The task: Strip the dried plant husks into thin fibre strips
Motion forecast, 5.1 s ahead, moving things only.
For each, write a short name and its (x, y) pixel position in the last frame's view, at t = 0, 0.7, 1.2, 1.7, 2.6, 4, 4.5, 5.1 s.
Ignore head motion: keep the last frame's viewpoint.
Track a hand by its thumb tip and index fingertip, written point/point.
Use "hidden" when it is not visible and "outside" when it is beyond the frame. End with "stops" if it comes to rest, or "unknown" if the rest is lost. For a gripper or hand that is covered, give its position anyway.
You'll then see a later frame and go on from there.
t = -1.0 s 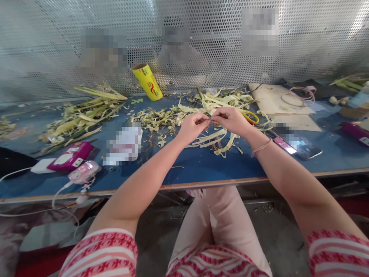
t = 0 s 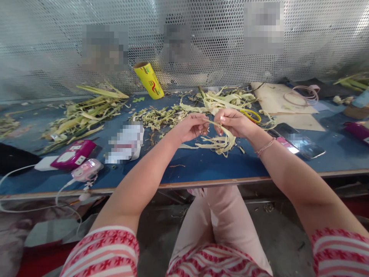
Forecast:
pale husk piece with thin strips: (216, 125) (213, 117) (213, 116) (215, 117) (213, 117) (212, 116) (215, 118) (213, 114)
left hand: (213, 116)/(203, 124) (211, 117)/(211, 123) (213, 119)/(211, 129) (219, 120)/(215, 131) (216, 120)/(207, 132) (214, 117)/(207, 129) (217, 124)/(208, 132) (213, 109)/(210, 121)
right hand: (220, 118)/(220, 124) (208, 109)/(218, 120) (209, 108)/(215, 117) (213, 109)/(221, 115) (210, 112)/(220, 124) (209, 104)/(216, 120) (209, 106)/(216, 120) (213, 113)/(215, 120)

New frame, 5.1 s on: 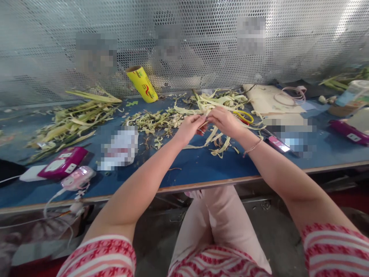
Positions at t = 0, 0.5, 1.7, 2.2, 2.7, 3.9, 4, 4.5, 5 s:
pale husk piece with thin strips: (206, 116) (209, 115) (197, 110) (194, 108) (197, 109) (193, 109) (193, 110) (192, 114) (193, 114)
red and yellow scissors: (242, 117) (242, 117) (242, 117) (242, 117) (237, 119) (244, 91) (245, 87) (210, 114) (209, 114)
long wide husk leaf: hidden hidden (230, 105) (232, 111) (228, 121) (228, 139) stops
left hand: (207, 112)/(204, 124) (205, 118)/(203, 120) (196, 115)/(194, 115) (192, 111)/(190, 112) (195, 115)/(193, 114) (190, 113)/(189, 111) stops
right hand: (206, 116)/(209, 122) (213, 111)/(211, 111) (231, 107)/(234, 110) (226, 108)/(226, 110) (234, 120)/(236, 115) unknown

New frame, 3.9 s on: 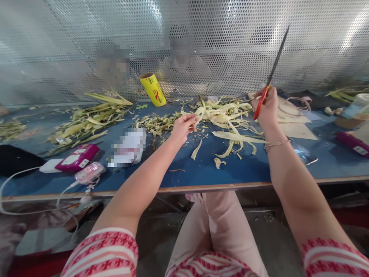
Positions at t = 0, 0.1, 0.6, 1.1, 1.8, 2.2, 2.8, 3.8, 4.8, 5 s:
pale husk piece with thin strips: (199, 115) (199, 115) (198, 119) (199, 120) (199, 120) (200, 121) (200, 121) (201, 124) (199, 123) (198, 123)
red and yellow scissors: (248, 101) (249, 97) (216, 120) (215, 120) (214, 122) (213, 122) (215, 121) (216, 121) (221, 120) (221, 120)

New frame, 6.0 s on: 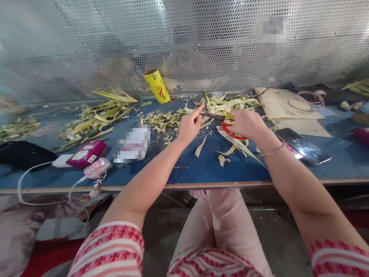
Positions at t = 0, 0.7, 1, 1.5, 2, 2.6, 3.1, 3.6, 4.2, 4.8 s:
pale husk piece with thin strips: (205, 121) (206, 121) (206, 121) (206, 116) (209, 114) (218, 116) (215, 118) (208, 120) (212, 121) (213, 120)
red and yellow scissors: (224, 119) (225, 119) (224, 119) (231, 110) (236, 107) (250, 97) (241, 102) (234, 127) (240, 131) (240, 131)
left hand: (200, 117)/(204, 105) (201, 118)/(207, 106) (202, 118)/(207, 107) (197, 114)/(200, 106) (199, 114)/(201, 109) (213, 124)/(214, 119) (223, 130)/(218, 130) (212, 125)/(212, 123) (211, 131)/(214, 133) (216, 132)/(215, 135)
right hand: (221, 127)/(230, 120) (227, 125)/(231, 122) (227, 125)/(231, 122) (226, 114)/(237, 115) (225, 106)/(228, 112) (225, 105)/(235, 107) (216, 114)/(228, 111) (228, 125)/(236, 126) (215, 124)/(217, 122) (218, 126)/(216, 122)

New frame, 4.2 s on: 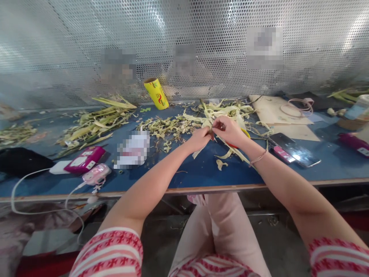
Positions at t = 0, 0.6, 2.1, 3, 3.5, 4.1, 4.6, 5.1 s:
pale husk piece with thin strips: (210, 127) (211, 126) (204, 128) (212, 130) (211, 132) (208, 132) (201, 130) (203, 129)
left hand: (209, 136)/(212, 138) (213, 137)/(212, 140) (209, 123)/(209, 128) (212, 129)/(209, 135) (214, 122)/(211, 133) (205, 124)/(207, 127) (196, 116)/(203, 121) (192, 113)/(201, 119)
right hand: (212, 130)/(214, 128) (215, 131)/(213, 127) (218, 157)/(214, 150) (207, 127)/(212, 127) (214, 127)/(219, 126) (224, 115)/(231, 117) (212, 118)/(217, 127) (213, 118)/(219, 128)

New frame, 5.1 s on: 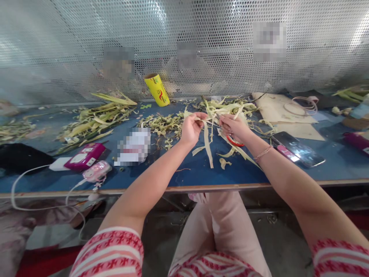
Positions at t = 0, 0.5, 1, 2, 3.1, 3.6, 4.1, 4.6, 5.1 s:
pale husk piece with thin strips: (206, 126) (204, 129) (209, 129) (217, 128) (211, 127) (211, 124) (206, 125) stops
left hand: (194, 109)/(204, 116) (205, 121)/(205, 119) (210, 132)/(213, 127) (216, 124)/(212, 125) (216, 118)/(214, 121) (214, 124)/(211, 125) unknown
right hand: (216, 115)/(222, 125) (263, 124)/(222, 130) (212, 130)/(212, 129) (219, 121)/(219, 124) (216, 120)/(219, 121) (146, 145)/(135, 145) (186, 113)/(182, 115) (205, 121)/(208, 125) (211, 122)/(204, 117)

